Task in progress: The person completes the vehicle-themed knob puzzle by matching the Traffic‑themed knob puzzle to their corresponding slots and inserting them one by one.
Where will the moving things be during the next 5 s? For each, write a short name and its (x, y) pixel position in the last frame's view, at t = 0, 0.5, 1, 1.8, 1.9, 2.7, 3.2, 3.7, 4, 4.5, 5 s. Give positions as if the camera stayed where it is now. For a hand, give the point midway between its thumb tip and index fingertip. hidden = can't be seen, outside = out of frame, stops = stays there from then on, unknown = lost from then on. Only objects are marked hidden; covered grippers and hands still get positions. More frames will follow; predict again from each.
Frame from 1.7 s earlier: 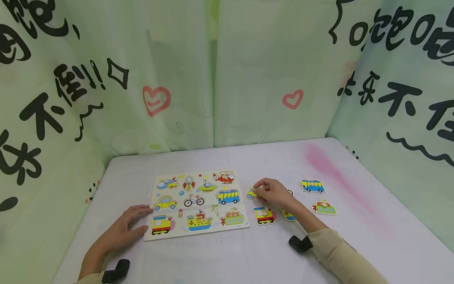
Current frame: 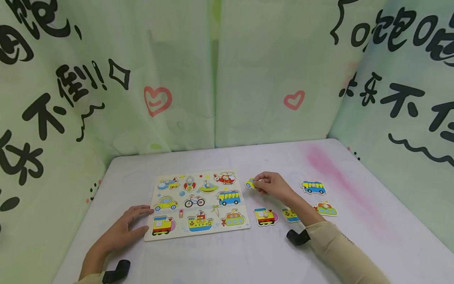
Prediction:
yellow car puzzle piece: (253, 184) (241, 181) (221, 181) (196, 187) (192, 189) (172, 199) (165, 201) (161, 204) stops
right hand: (259, 182) (247, 179) (227, 178) (204, 186) (201, 188) (181, 196) (175, 199) (172, 201) (172, 202) (172, 203) (174, 198)

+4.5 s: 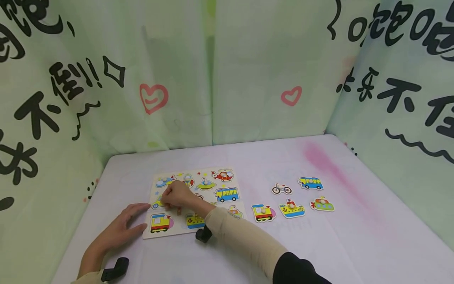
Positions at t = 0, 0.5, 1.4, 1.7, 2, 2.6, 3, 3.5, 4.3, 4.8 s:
right hand: (170, 201) (172, 196) (184, 189) (188, 189) (198, 185) (211, 184) (219, 184) (230, 186) (254, 185) (270, 184)

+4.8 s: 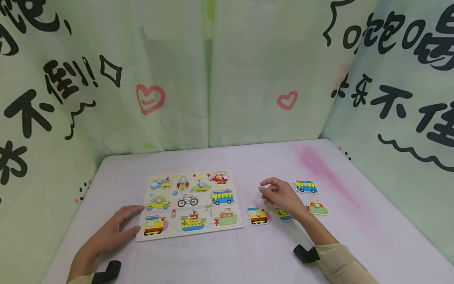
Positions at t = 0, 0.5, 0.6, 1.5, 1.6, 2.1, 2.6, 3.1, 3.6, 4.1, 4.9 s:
bicycle puzzle piece: (277, 191) (277, 191) (275, 192) (274, 191) (274, 191) (274, 191) (275, 186) (270, 183) (260, 185) (244, 187) (222, 186)
right hand: (265, 187) (274, 189) (276, 190) (278, 190) (278, 190) (278, 190) (278, 184) (274, 181) (265, 184) (249, 186) (228, 185)

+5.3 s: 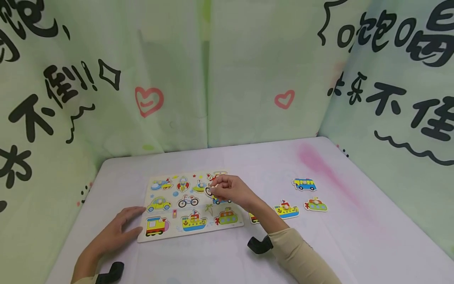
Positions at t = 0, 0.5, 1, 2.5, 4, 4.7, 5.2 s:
bicycle puzzle piece: (212, 189) (203, 190) (195, 192) (186, 200) stops
right hand: (218, 188) (209, 190) (201, 192) (193, 197) (190, 196) (201, 192) (210, 189)

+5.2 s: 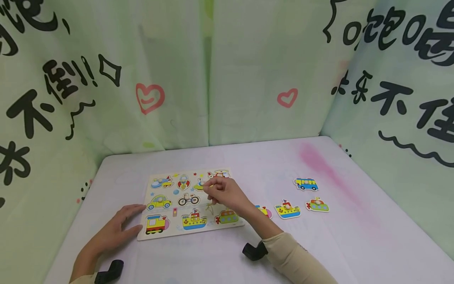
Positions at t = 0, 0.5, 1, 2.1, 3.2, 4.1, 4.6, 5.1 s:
right hand: (211, 188) (223, 188) (237, 188) (270, 185) (281, 188) (296, 184) (301, 183) (304, 182)

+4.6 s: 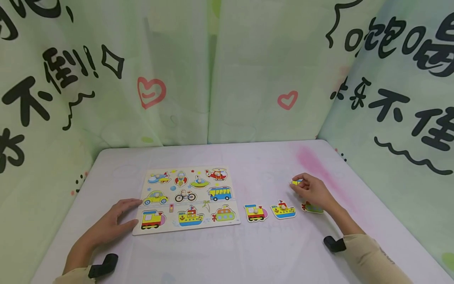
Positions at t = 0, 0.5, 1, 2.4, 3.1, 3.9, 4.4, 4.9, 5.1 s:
blue bus puzzle piece: (299, 184) (299, 184) (299, 185) (299, 185) (299, 184) (286, 177) (278, 176) (271, 177) (267, 179)
right hand: (297, 184) (300, 183) (301, 184) (303, 185) (304, 183) (291, 177) (283, 176) (276, 178) (273, 179)

